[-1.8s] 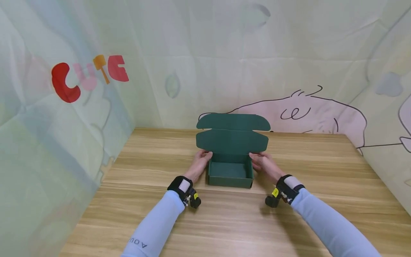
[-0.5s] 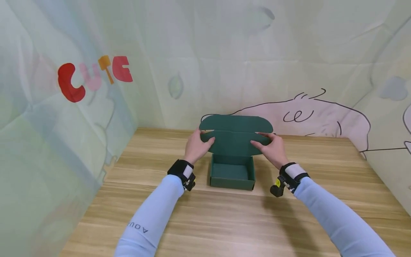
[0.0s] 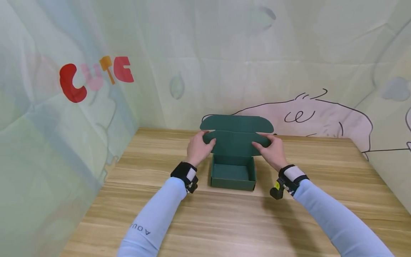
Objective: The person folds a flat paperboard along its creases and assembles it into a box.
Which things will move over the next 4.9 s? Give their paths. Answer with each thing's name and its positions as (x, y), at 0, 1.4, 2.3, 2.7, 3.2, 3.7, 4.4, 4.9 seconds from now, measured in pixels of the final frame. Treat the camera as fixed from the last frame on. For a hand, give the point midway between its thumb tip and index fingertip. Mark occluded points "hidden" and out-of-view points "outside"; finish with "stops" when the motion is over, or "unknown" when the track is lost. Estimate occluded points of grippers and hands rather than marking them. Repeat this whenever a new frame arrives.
left hand: (217, 135) (221, 140) (225, 140) (222, 139) (225, 140) (225, 140) stops
right hand: (259, 138) (257, 141) (255, 146) (260, 142) stops

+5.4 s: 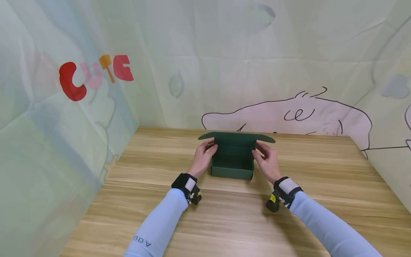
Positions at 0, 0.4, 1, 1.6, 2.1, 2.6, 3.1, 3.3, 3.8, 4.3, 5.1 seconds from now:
left hand: (221, 142) (220, 146) (221, 151) (221, 154) (220, 155) (208, 148) (211, 138) (216, 139) (221, 148) (223, 152) (221, 156)
right hand: (257, 145) (258, 149) (256, 153) (256, 156) (258, 157) (272, 151) (268, 138) (263, 140) (258, 147) (256, 150) (252, 157)

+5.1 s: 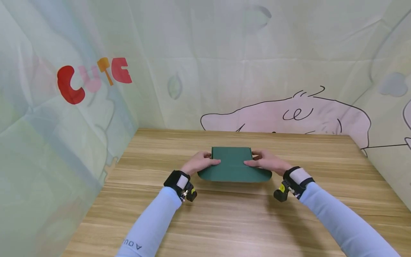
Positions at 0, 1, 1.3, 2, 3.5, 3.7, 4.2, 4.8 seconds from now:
left hand: (220, 157) (222, 157) (224, 154) (222, 154) (223, 155) (225, 153) (233, 160) (233, 165)
right hand: (251, 157) (251, 156) (248, 157) (248, 158) (248, 159) (249, 153) (245, 159) (245, 164)

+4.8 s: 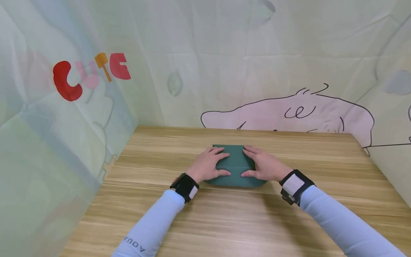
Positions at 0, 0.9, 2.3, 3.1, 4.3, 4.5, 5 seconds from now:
dark green paperboard box: (235, 165) (235, 163) (236, 161) (232, 161) (233, 154) stops
left hand: (234, 164) (234, 163) (234, 163) (223, 162) (220, 152) (218, 146) (220, 142)
right hand: (247, 163) (246, 163) (246, 165) (245, 162) (254, 149) (256, 146) (260, 145)

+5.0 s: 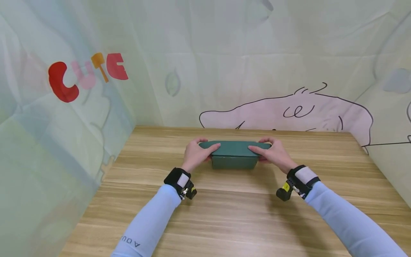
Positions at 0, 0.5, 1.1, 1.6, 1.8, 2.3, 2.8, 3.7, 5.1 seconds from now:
left hand: (218, 143) (219, 142) (230, 153) (229, 152) (229, 152) (229, 150) (229, 151) (222, 144) (219, 133)
right hand: (258, 145) (258, 145) (250, 152) (252, 156) (251, 156) (250, 155) (250, 155) (255, 149) (261, 134)

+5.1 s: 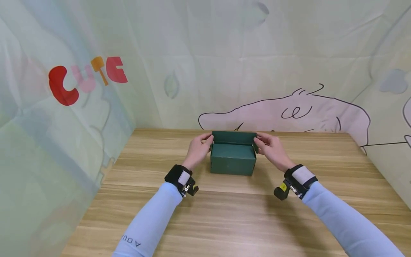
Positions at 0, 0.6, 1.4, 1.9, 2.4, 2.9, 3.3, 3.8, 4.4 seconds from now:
left hand: (218, 135) (218, 136) (218, 138) (218, 139) (219, 145) (226, 151) stops
right hand: (259, 135) (258, 135) (257, 138) (256, 140) (256, 147) (249, 153) stops

